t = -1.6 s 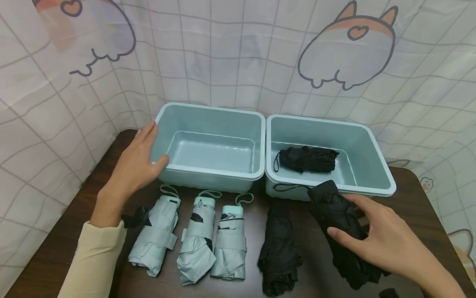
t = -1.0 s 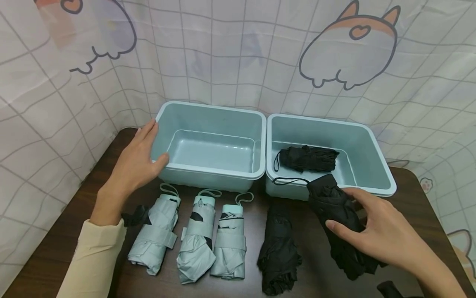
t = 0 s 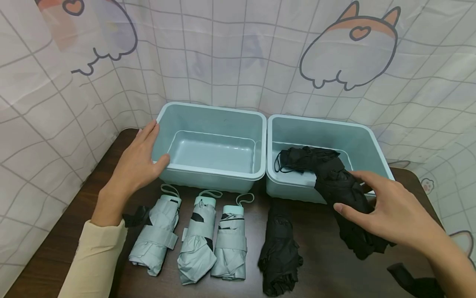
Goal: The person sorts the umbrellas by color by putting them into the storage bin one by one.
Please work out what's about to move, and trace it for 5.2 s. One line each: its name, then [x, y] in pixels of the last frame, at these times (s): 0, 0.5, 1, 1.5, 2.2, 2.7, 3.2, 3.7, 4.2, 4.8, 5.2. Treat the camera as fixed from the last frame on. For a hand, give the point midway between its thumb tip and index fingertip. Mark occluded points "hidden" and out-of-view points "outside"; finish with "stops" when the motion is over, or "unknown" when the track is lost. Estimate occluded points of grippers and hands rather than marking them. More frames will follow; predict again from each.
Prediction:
black folded umbrella: [348, 205] [352, 193] [351, 178] [351, 169] [350, 154] [345, 149] [341, 150] [317, 173] stops
right hand: [338, 188] [340, 176] [335, 164] [335, 158] [336, 146] [334, 145] [329, 150] [329, 153] [332, 155] [333, 158] [328, 164]

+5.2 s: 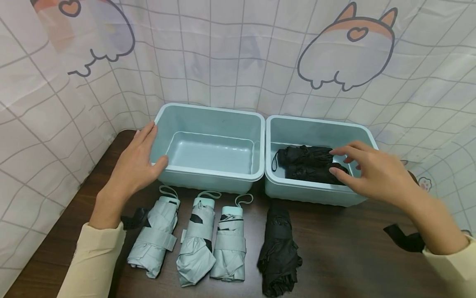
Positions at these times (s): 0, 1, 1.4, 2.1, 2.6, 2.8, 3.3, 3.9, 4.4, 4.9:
right hand: [327, 164] [317, 181] [307, 189] [296, 204] [289, 213] [285, 216] [283, 217] [279, 223] [276, 224] [272, 225]

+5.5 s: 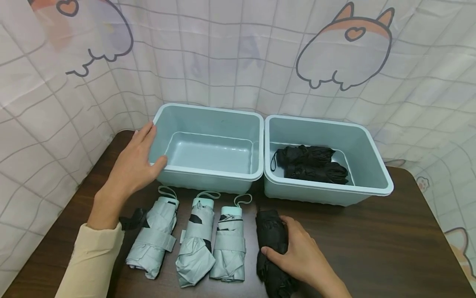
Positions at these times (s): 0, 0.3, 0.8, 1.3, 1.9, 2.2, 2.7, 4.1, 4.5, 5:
black folded umbrella: [275, 252] [274, 253] [275, 251] [279, 250] [286, 240] [288, 238] [291, 233] [308, 162] [311, 146] [306, 139]
right hand: [270, 228] [267, 229] [268, 226] [271, 222] [278, 212] [281, 209] [284, 204] [307, 141] [310, 125] [304, 116]

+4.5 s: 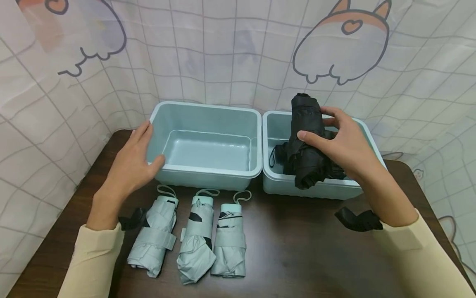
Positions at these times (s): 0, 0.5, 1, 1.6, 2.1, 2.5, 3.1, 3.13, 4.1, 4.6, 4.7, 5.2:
black folded umbrella: [308, 142] [304, 135] [298, 137] [277, 155] stops
right hand: [307, 121] [302, 112] [294, 116] [290, 120] [303, 136] [314, 144] [345, 151] [347, 152] [357, 156] [360, 158] stops

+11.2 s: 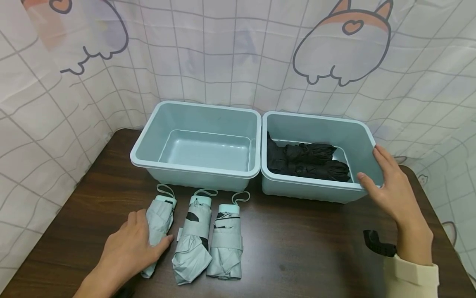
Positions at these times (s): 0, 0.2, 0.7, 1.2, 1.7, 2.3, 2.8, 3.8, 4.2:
light blue folded umbrella: [155, 233] [156, 233] [154, 232] [155, 231] [153, 233] [149, 234] [140, 235] [131, 191] [146, 165]
left hand: [161, 223] [159, 226] [157, 223] [160, 218] [161, 219] [158, 218] [153, 217] [144, 178] [158, 156]

